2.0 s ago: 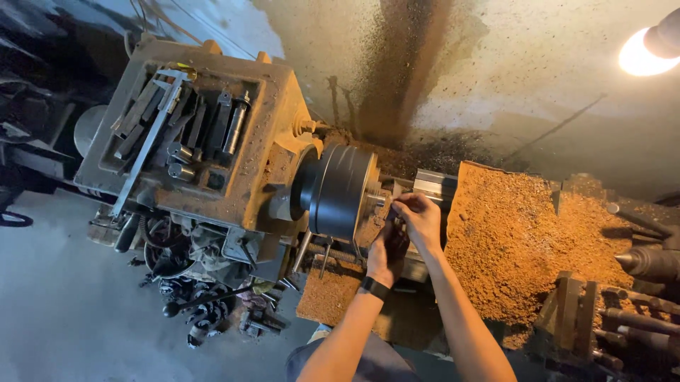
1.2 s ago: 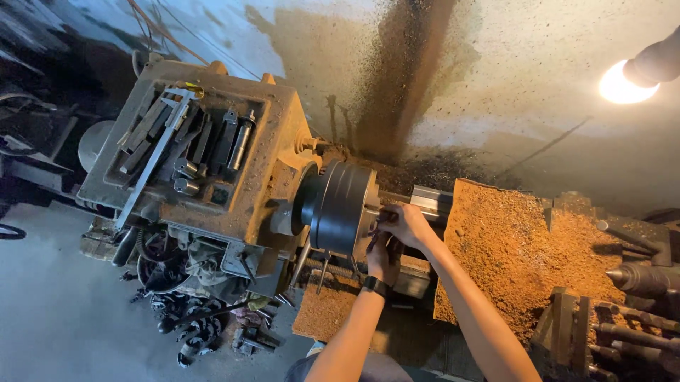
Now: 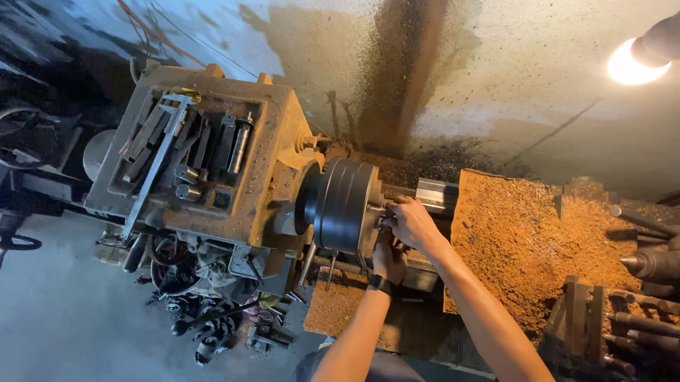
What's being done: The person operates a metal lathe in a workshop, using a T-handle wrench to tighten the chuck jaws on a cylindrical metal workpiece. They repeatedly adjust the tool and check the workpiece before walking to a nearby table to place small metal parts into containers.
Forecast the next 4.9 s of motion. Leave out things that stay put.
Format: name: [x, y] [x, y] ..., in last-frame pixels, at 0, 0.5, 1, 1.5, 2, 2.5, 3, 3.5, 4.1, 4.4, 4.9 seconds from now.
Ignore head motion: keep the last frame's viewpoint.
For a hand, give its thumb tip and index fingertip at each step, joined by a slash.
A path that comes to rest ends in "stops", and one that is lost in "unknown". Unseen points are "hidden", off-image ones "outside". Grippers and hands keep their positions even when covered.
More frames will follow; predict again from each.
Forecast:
T-handle chuck wrench: [331, 268] [331, 268] [331, 268] [331, 268] [331, 268] [331, 268] [331, 268] [331, 268] [334, 253] [311, 295] [297, 186]
dark sandpaper strip: [386, 221] [384, 221] [386, 221] [398, 251] [323, 303] [304, 334] [158, 155] [169, 149] [179, 144] stops
small black switch lever: [254, 270] [254, 270] [254, 270] [254, 270] [241, 275] stops
left hand: [386, 228]/[393, 221] [388, 230]/[393, 222] [389, 229]/[395, 223] [394, 288]/[398, 284] [255, 282]/[239, 268] [274, 354]/[275, 328] [143, 168]/[140, 176] [231, 274]/[247, 265] [340, 256]/[332, 269] [316, 311]/[307, 304] [302, 161]/[293, 172]
right hand: [391, 221]/[392, 213] [388, 221]/[395, 219] [388, 220]/[396, 220] [400, 275]/[404, 264] [330, 324]/[325, 308] [308, 351]/[301, 330] [318, 327]/[313, 313] [331, 318]/[327, 315] [369, 332]/[367, 337] [373, 316]/[370, 318] [371, 313]/[364, 315]

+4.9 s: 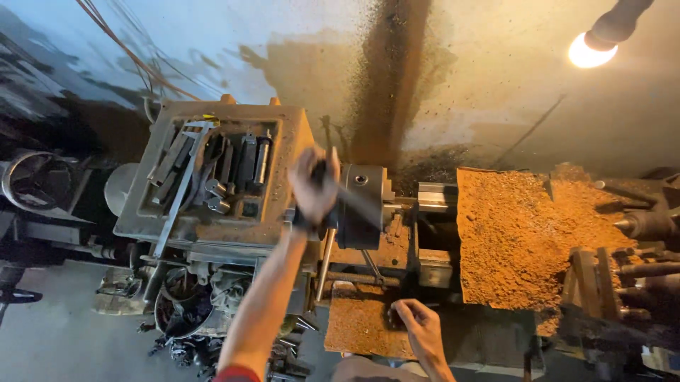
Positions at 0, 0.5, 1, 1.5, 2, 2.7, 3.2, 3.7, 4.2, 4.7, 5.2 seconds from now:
T-handle chuck wrench: [327, 183] [372, 131] [366, 208] [361, 187] [377, 182] [377, 182] [377, 182] [377, 182] [377, 182] [350, 183] [359, 172]
short steel cylinder: [392, 207] [392, 207] [392, 207] [396, 206] [340, 206] [230, 207] [224, 205] stops
short steel cylinder: [218, 205] [218, 205] [218, 205] [218, 205] [218, 205] [195, 286] [265, 310] [416, 278] [427, 237] [403, 207] [399, 206]
left hand: [331, 159]/[323, 170] [391, 139]/[362, 128] [373, 209]/[353, 199] [368, 194]/[340, 159] [190, 198]/[180, 194] [196, 293]/[193, 282] [268, 320]/[258, 305] [409, 289]/[411, 267] [368, 242]/[367, 223] [316, 221]/[315, 203] [314, 132]/[328, 137]
right hand: [402, 305]/[395, 308] [457, 336]/[449, 335] [474, 183]/[471, 177] [409, 203]/[405, 202] unknown

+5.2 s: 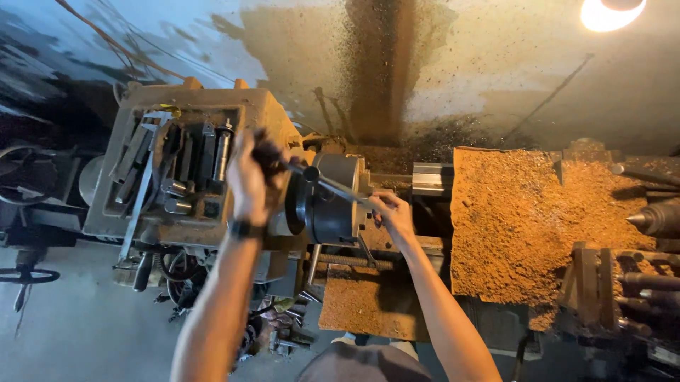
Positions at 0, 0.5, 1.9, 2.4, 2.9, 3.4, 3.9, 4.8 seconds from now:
T-handle chuck wrench: [312, 175] [310, 178] [335, 255] [329, 264] stops
dark sandpaper strip: [168, 154] [168, 154] [168, 154] [168, 157] [169, 161] [240, 81] [420, 293] [391, 212]
small black switch lever: [244, 278] [244, 278] [244, 278] [244, 278] [244, 278] [246, 286] [257, 274] [257, 274]
left hand: [253, 134]/[272, 139] [305, 112]/[308, 124] [343, 264]/[336, 259] [346, 290]/[350, 283] [277, 316]/[283, 310] [255, 285]/[249, 288] [295, 298]/[284, 312] [384, 224]/[389, 218]
right hand: [374, 200]/[372, 198] [343, 196]/[341, 176] [417, 312]/[413, 308] [370, 295]/[368, 293] [146, 165]/[126, 164] [234, 128]/[234, 124] [429, 268]/[427, 265] [386, 204]/[386, 191]

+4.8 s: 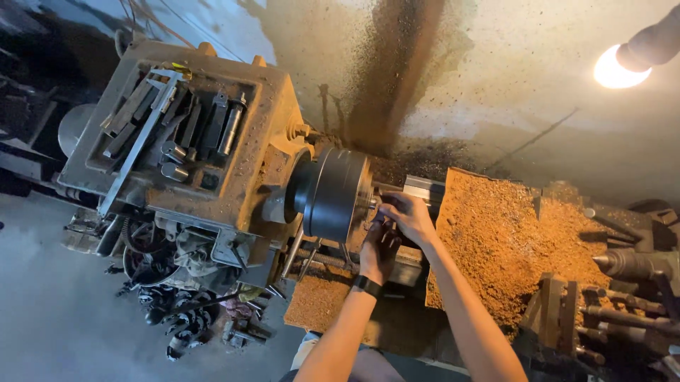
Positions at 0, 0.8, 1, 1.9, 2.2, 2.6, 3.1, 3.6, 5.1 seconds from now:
dark sandpaper strip: [384, 215] [376, 212] [377, 212] [375, 215] [377, 215] [375, 217] [375, 217] [375, 218] [347, 317]
left hand: [376, 225]/[382, 220] [374, 218]/[380, 216] [374, 218]/[382, 216] [375, 221]/[382, 213] [376, 222]/[383, 216] [374, 220]/[382, 219] [373, 221]/[382, 219] [374, 221]/[382, 221] [308, 320]/[313, 291]
right hand: [385, 205]/[386, 193] [375, 211]/[377, 196] [377, 210]/[378, 197] [379, 212]/[380, 193] [379, 212]/[380, 195] [379, 212]/[382, 203] [379, 212]/[381, 202] [378, 210]/[380, 201] [351, 333]/[350, 314]

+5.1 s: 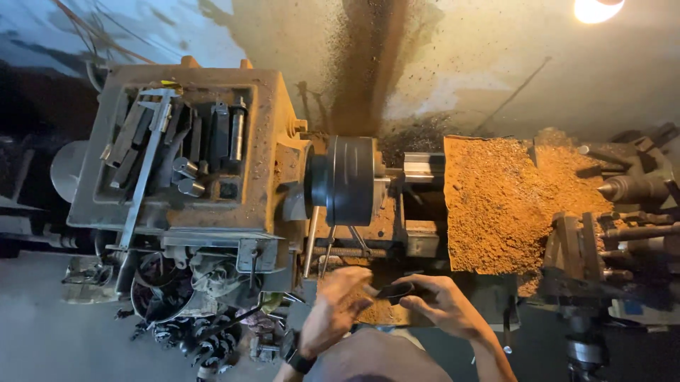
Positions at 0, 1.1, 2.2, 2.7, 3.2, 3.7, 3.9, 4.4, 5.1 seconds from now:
T-handle chuck wrench: [328, 250] [328, 250] [300, 276] [355, 128] [355, 172] [374, 140] [371, 140] [373, 137] [369, 143]
dark sandpaper strip: [391, 290] [161, 136] stops
short steel cylinder: [382, 181] [382, 181] [382, 181] [382, 181] [382, 181] [382, 181] [384, 181] [413, 181] [386, 179]
left hand: [360, 297]/[359, 269] [266, 262]/[277, 253] [310, 250]/[302, 250] [359, 106]/[348, 118] [375, 164]/[335, 137] [382, 136]/[351, 137] [383, 136]/[355, 148] [386, 135]/[358, 146] [389, 135]/[359, 141]
right hand: [404, 299]/[396, 284] [351, 279]/[346, 277] [403, 261]/[396, 256] [446, 288]/[439, 282] [488, 217]/[483, 204] [406, 185]/[410, 174] [387, 191]/[386, 176] [410, 185]/[408, 175] [396, 173]/[389, 170]

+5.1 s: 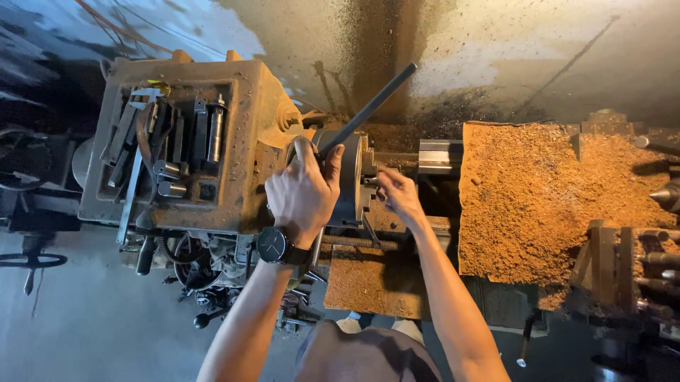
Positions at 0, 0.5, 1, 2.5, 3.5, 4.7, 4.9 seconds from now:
T-handle chuck wrench: [323, 155] [317, 176] [334, 270] [340, 247] stops
dark sandpaper strip: [143, 136] [143, 136] [143, 136] [143, 136] hidden [387, 191] [383, 190]
left hand: [340, 148]/[309, 154] [329, 178]/[319, 161] [321, 262]/[309, 257] [287, 305]/[282, 290] [253, 248]/[252, 253] [386, 199]/[393, 197] [384, 197]/[390, 197]
right hand: [383, 175]/[379, 170] [305, 240]/[294, 246] [347, 294]/[336, 292] [122, 174]/[107, 169] [440, 254]/[443, 246] [384, 194]/[389, 171] [378, 193]/[380, 182]

